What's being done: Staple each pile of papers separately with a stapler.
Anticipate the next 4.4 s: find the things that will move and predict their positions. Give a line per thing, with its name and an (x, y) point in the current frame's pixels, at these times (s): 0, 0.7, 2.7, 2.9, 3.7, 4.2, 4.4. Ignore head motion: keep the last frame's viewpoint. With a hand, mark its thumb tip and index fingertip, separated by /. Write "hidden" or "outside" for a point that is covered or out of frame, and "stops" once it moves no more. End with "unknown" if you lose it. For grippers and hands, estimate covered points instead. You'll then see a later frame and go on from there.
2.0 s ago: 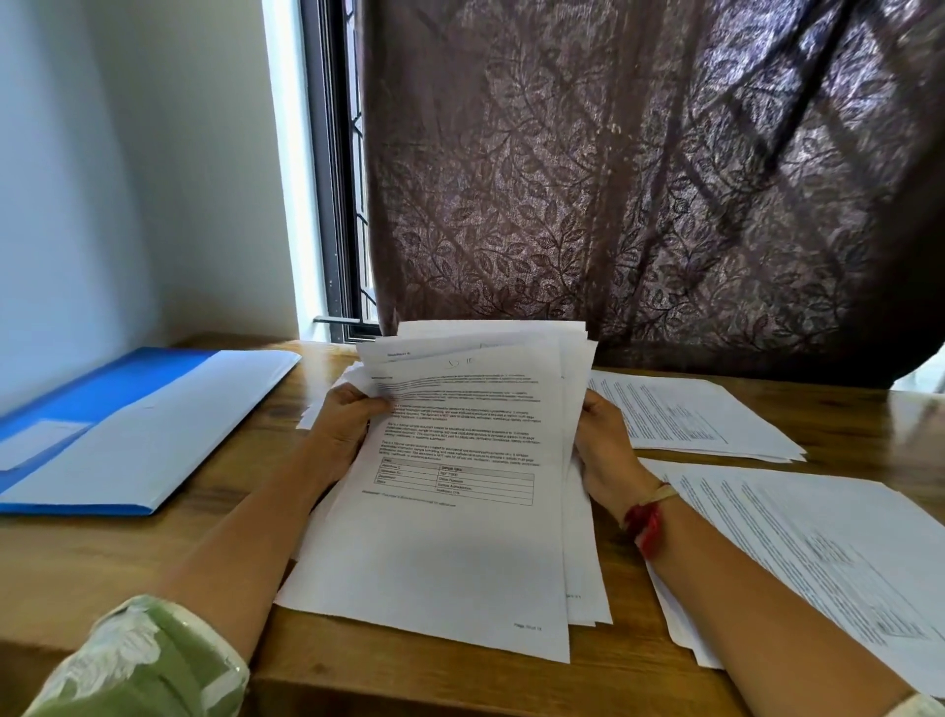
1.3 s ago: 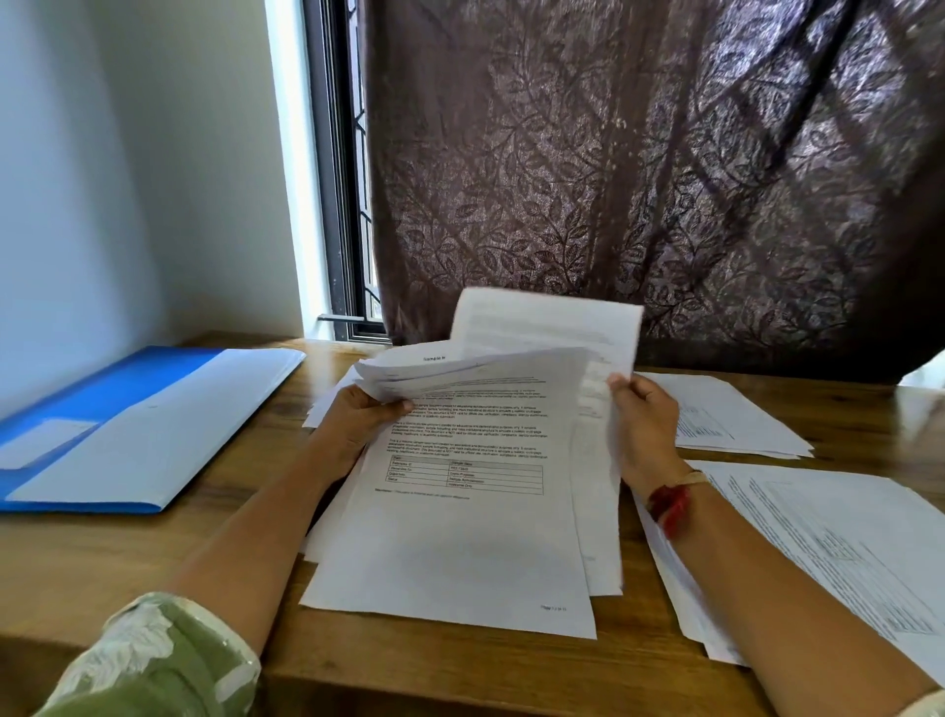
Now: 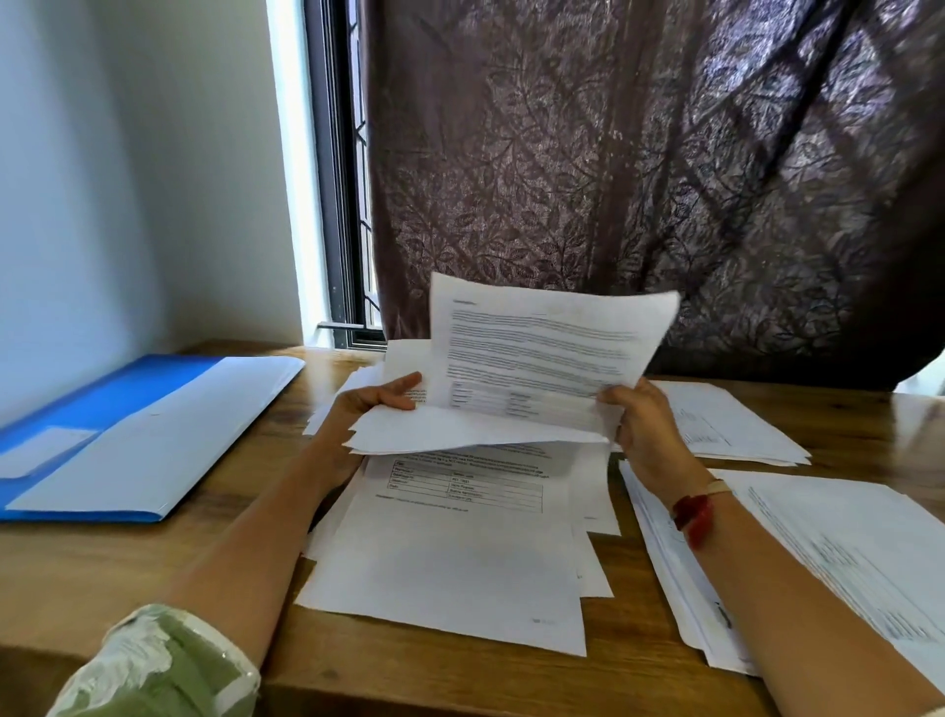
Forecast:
printed sheet with title heading: hidden hidden (747, 332) (699, 334) (554, 352) (517, 341) (487, 345)
left hand: (413, 405)/(420, 395) (425, 411)/(429, 393) (411, 425)/(411, 420) (419, 427)/(415, 424) (411, 421)/(407, 418) (406, 418)/(412, 393) (404, 413)/(406, 408)
right hand: (595, 391)/(589, 366) (533, 410)/(534, 416) (751, 407)/(751, 407) (720, 388)/(730, 376) (590, 401)/(589, 381) (565, 407)/(556, 396) (536, 430)/(534, 425)

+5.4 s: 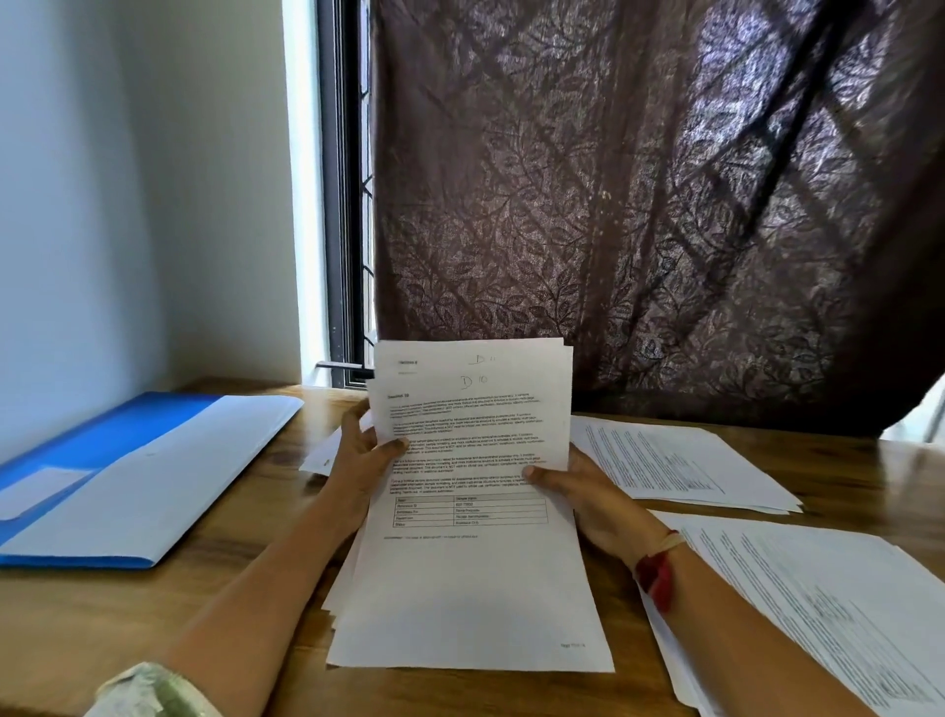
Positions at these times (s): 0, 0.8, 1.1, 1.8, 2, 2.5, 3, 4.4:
stack of printed papers: (470, 506) (481, 471) (494, 397) (488, 413) (492, 405) (480, 444) (467, 520) (487, 579)
left hand: (413, 445)/(390, 405) (412, 419)/(412, 391) (395, 358)/(405, 328) (391, 427)/(404, 383) (387, 432)/(403, 388) (377, 455)/(415, 428) (402, 482)/(397, 475) (441, 456)/(443, 456)
right hand: (519, 473)/(514, 440) (549, 461)/(543, 425) (582, 395)/(577, 354) (559, 457)/(568, 412) (566, 465)/(569, 414) (550, 467)/(557, 432) (537, 509)/(534, 477) (464, 431)/(455, 425)

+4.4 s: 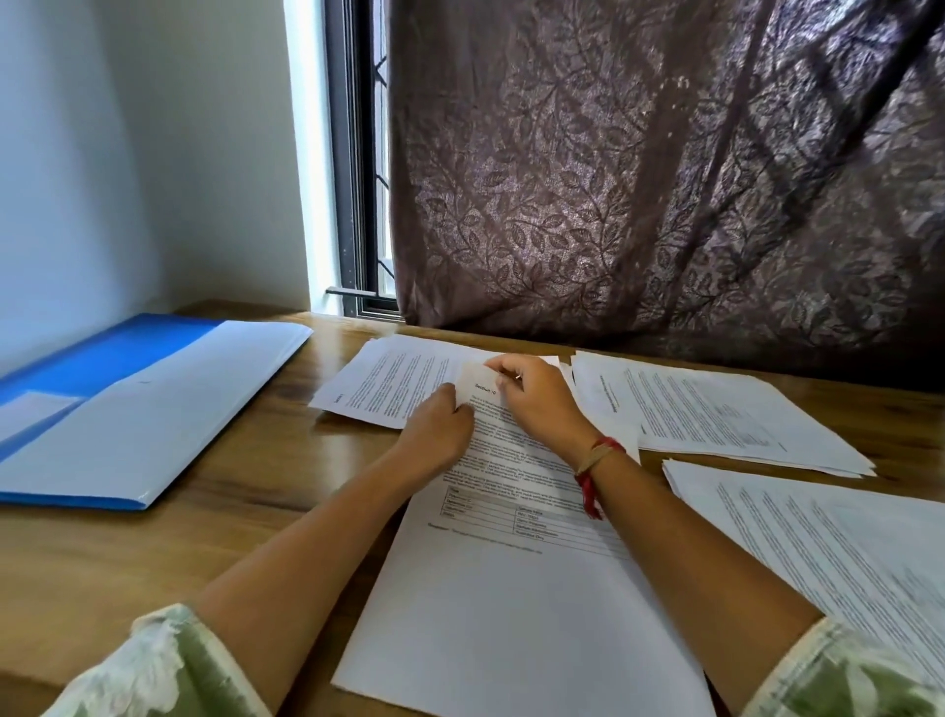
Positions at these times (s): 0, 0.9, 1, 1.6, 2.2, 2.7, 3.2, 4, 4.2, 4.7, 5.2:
stack of printed papers: (517, 532) (509, 535) (507, 535) (503, 535) (513, 538) (509, 530) (611, 547) (714, 586) (654, 555) (497, 541) (504, 546)
small blue stapler: hidden hidden hidden hidden hidden outside outside outside outside (616, 325) (554, 361)
left hand: (468, 398)/(470, 398) (468, 399)/(465, 365) (469, 399)/(459, 361) (473, 398)/(462, 371) (464, 400)/(464, 375) (461, 385)/(467, 363) (587, 397)/(595, 385) (710, 434)/(719, 420) (646, 419)/(649, 402) (454, 419)/(452, 402) (455, 412)/(459, 395)
right hand: (494, 371)/(483, 364) (501, 381)/(485, 363) (501, 380)/(488, 358) (502, 384)/(482, 368) (501, 388)/(494, 359) (627, 374)/(625, 355) (864, 383)/(850, 379) outside outside (631, 314)/(594, 326) (540, 357)/(535, 361)

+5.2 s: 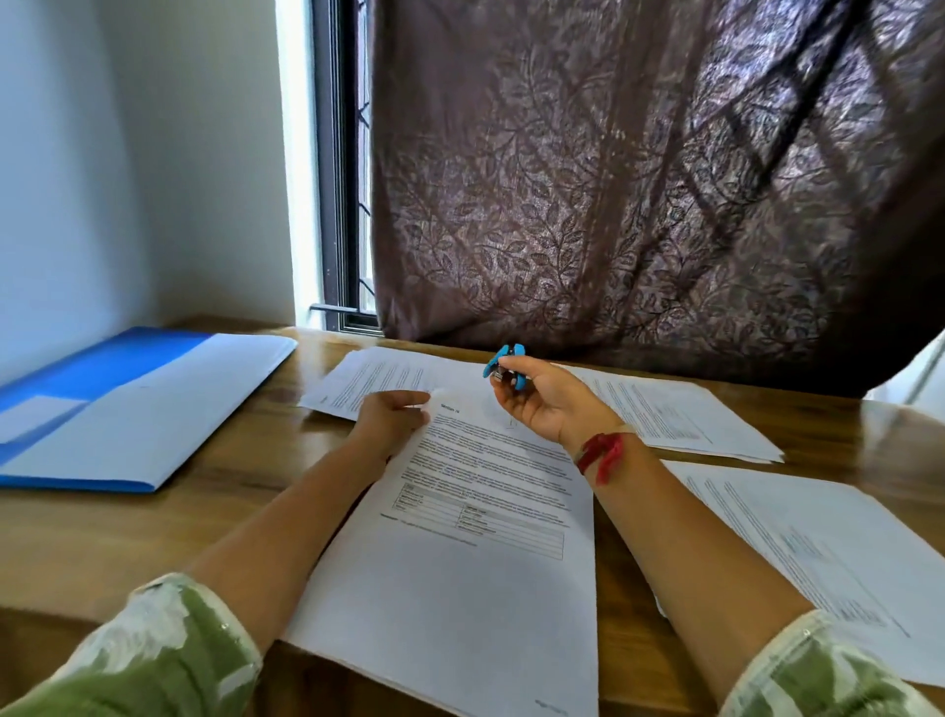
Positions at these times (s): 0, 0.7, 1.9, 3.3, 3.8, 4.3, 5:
stack of printed papers: (470, 529) (464, 523) (468, 526) (465, 531) (464, 531) (459, 539) (404, 546)
small blue stapler: (509, 365) (463, 353) (456, 369) (448, 378) (484, 357) (489, 375) (603, 379)
left hand: (427, 412)/(431, 398) (425, 397)/(428, 372) (428, 403)/(432, 377) (430, 408)/(440, 386) (429, 412)/(435, 391) (444, 402)/(439, 420) (360, 398)/(367, 405)
right hand: (498, 362)/(495, 366) (452, 357)/(468, 348) (452, 366)/(445, 375) (440, 381)/(439, 380) (486, 346)/(478, 354) (490, 362)/(469, 360) (605, 364)/(583, 372)

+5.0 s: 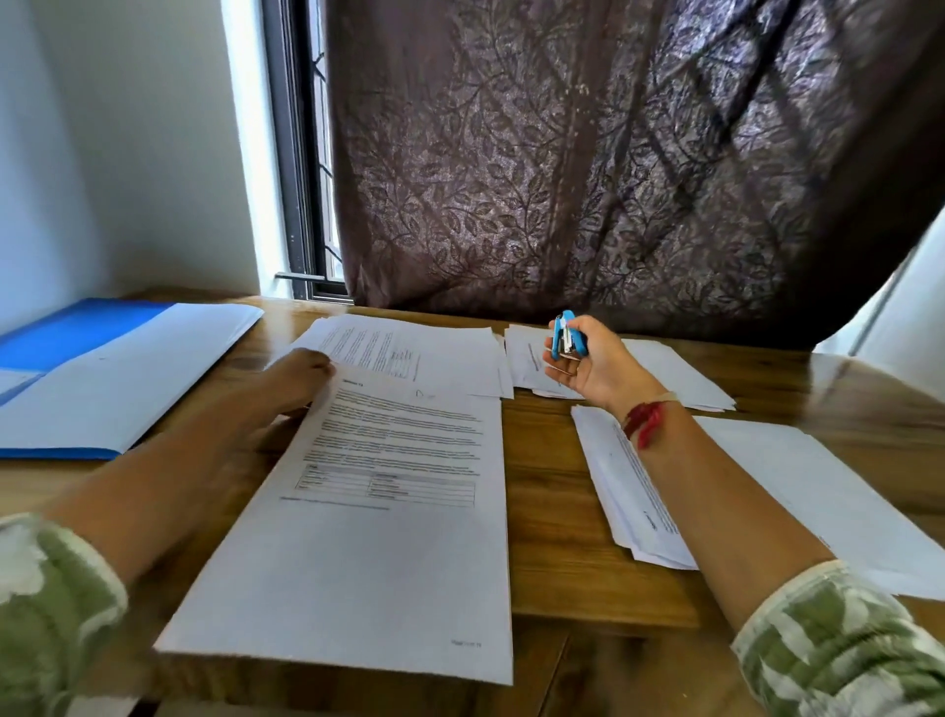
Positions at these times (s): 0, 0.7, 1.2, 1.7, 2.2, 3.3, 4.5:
stack of printed papers: (376, 500) (350, 505) (337, 477) stops
stack of printed papers: (768, 495) (768, 495) (768, 495) (768, 495) (765, 494) (570, 480) (566, 429)
small blue stapler: (567, 336) (532, 371) (522, 405) (516, 405) (510, 406) hidden hidden
left hand: (328, 362)/(335, 369) (309, 412)/(302, 388) (497, 307)/(479, 293) (587, 390)/(575, 358) (600, 446)/(605, 439) (562, 351)/(556, 349) (488, 355)/(459, 326)
right hand: (569, 321)/(549, 330) (528, 352)/(526, 360) (506, 405)/(517, 394) (594, 320)/(586, 327) (605, 561)/(604, 469) (550, 314)/(565, 298) (623, 334)/(623, 352)

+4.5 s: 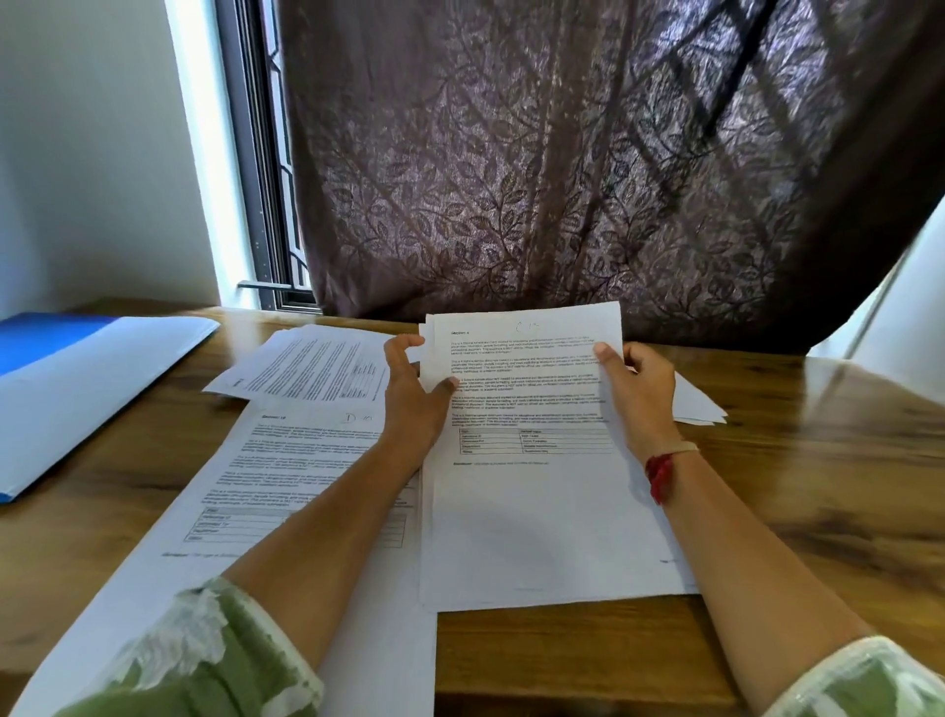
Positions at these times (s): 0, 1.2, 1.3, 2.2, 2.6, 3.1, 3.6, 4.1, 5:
stack of printed papers: (539, 451) (537, 467) (539, 458) (544, 449) (534, 429) (522, 425) (509, 431) (521, 466) (536, 456)
single printed sheet: hidden hidden hidden hidden hidden (716, 317) (731, 310) (553, 405) hidden
left hand: (453, 368)/(422, 337) (464, 388)/(473, 374) (460, 384)/(462, 361) (473, 387)/(471, 370) (454, 379)/(448, 364) (453, 388)/(446, 374) (447, 386)/(439, 371) (443, 371)/(457, 376) (453, 392)/(465, 375)
right hand: (601, 343)/(602, 363) (614, 354)/(607, 362) (615, 343)/(623, 343) (646, 324)/(632, 320) (604, 361)/(604, 364) (764, 379)/(763, 381) (744, 376)/(735, 366) (606, 364)/(600, 368) (599, 367)/(594, 373)

